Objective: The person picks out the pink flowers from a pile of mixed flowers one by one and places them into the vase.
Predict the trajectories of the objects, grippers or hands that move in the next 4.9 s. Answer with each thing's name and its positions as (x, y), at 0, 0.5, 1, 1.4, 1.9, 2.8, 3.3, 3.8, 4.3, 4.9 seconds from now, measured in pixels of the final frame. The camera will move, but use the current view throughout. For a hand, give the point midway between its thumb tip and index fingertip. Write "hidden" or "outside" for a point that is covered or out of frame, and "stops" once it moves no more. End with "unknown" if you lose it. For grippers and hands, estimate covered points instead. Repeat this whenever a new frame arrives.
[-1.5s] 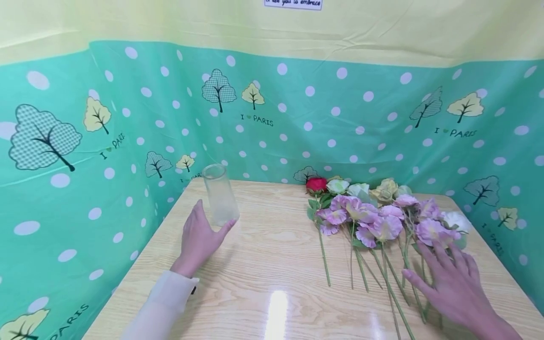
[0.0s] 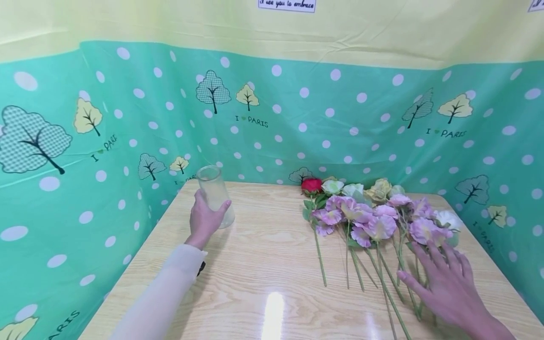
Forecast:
clear glass vase: (215, 196) (216, 198) (220, 203) (229, 207) (244, 213) (261, 222) stops
left hand: (210, 196) (213, 200) (218, 206) (225, 209) (240, 216) (258, 228) (257, 226) (250, 237) (260, 261) (275, 267)

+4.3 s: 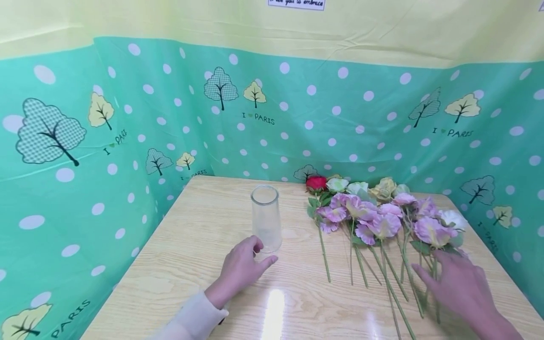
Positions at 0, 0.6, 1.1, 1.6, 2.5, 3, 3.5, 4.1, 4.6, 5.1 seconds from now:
pink iris-like flower: (434, 234) (434, 234) (434, 234) (440, 237) hidden hidden (444, 228) (441, 212) (430, 207) (410, 204)
left hand: (266, 256) (280, 262) (282, 264) (283, 264) (283, 264) (283, 264) (283, 264) (284, 264) (288, 261) (292, 259)
right hand: (423, 263) (439, 283) (438, 287) (435, 283) unknown

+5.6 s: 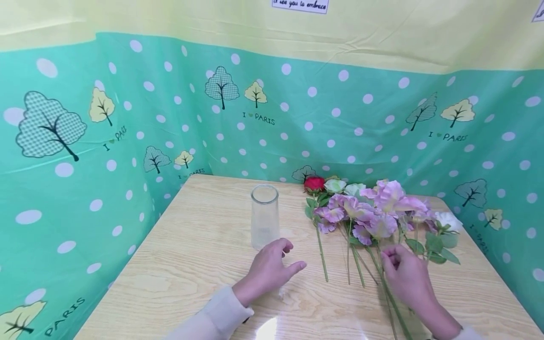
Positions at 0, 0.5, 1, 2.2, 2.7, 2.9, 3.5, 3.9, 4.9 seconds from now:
pink iris-like flower: (389, 205) (376, 206) (358, 208) (328, 210) (323, 211) (320, 211) (313, 202) (305, 186) (268, 143)
left hand: (296, 258) (303, 257) (308, 255) (324, 244) (324, 244) (324, 244) (319, 234) (308, 217) (276, 175)
right hand: (383, 258) (369, 260) (355, 261) (329, 266) (327, 267) (326, 268) (331, 261) (336, 261) (345, 259)

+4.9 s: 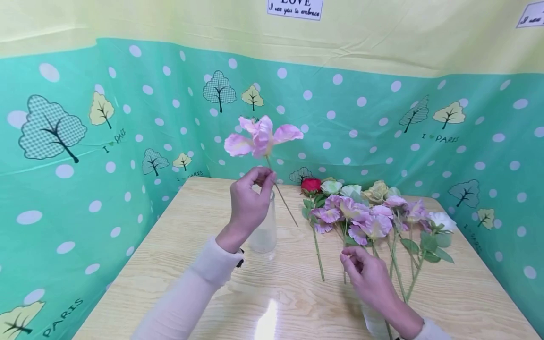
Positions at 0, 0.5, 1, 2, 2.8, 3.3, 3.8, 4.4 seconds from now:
pink iris-like flower: (264, 144) (252, 138) (241, 132) (261, 161) (272, 170) (268, 173) stops
right hand: (340, 257) (341, 257) (340, 259) (340, 260) (342, 261) (341, 259) (346, 258) (361, 252)

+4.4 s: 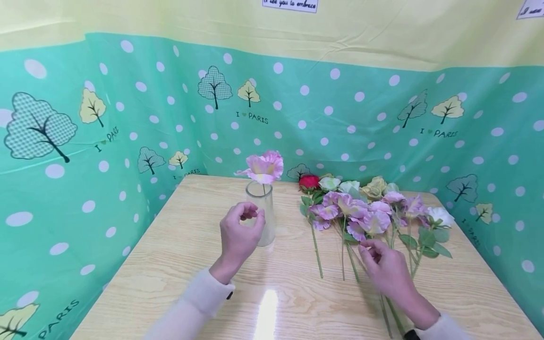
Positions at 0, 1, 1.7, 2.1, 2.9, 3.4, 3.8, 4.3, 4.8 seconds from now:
pink peony sprig: (394, 202) (394, 202) (394, 202) (392, 202) (389, 200) (392, 192) (385, 190) (376, 189) (364, 191)
left hand: (256, 212) (283, 243) (285, 247) (285, 249) (287, 250) (288, 250) (289, 252) (292, 252) (294, 254)
right hand: (359, 249) (397, 248) (398, 272) (402, 274) (401, 256) (398, 251) (388, 253) (379, 255) (366, 261)

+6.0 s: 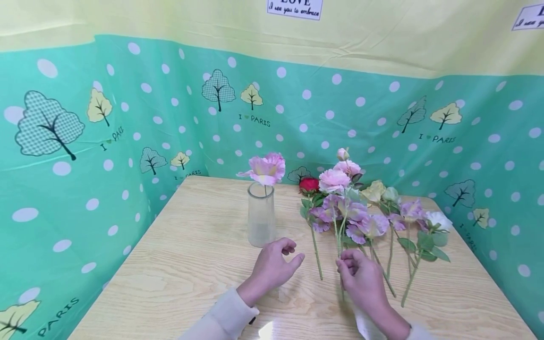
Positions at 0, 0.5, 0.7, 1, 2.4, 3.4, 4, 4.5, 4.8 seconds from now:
pink peony sprig: (339, 193) (327, 194) (323, 194) (317, 195) (320, 199) (313, 171) (274, 137) (226, 117) (208, 112)
left hand: (298, 254) (300, 253) (301, 253) (304, 251) (309, 250) (291, 216) (272, 191) (250, 174) (241, 166)
right hand: (337, 264) (325, 267) (320, 269) (315, 271) (305, 274) (320, 265) stops

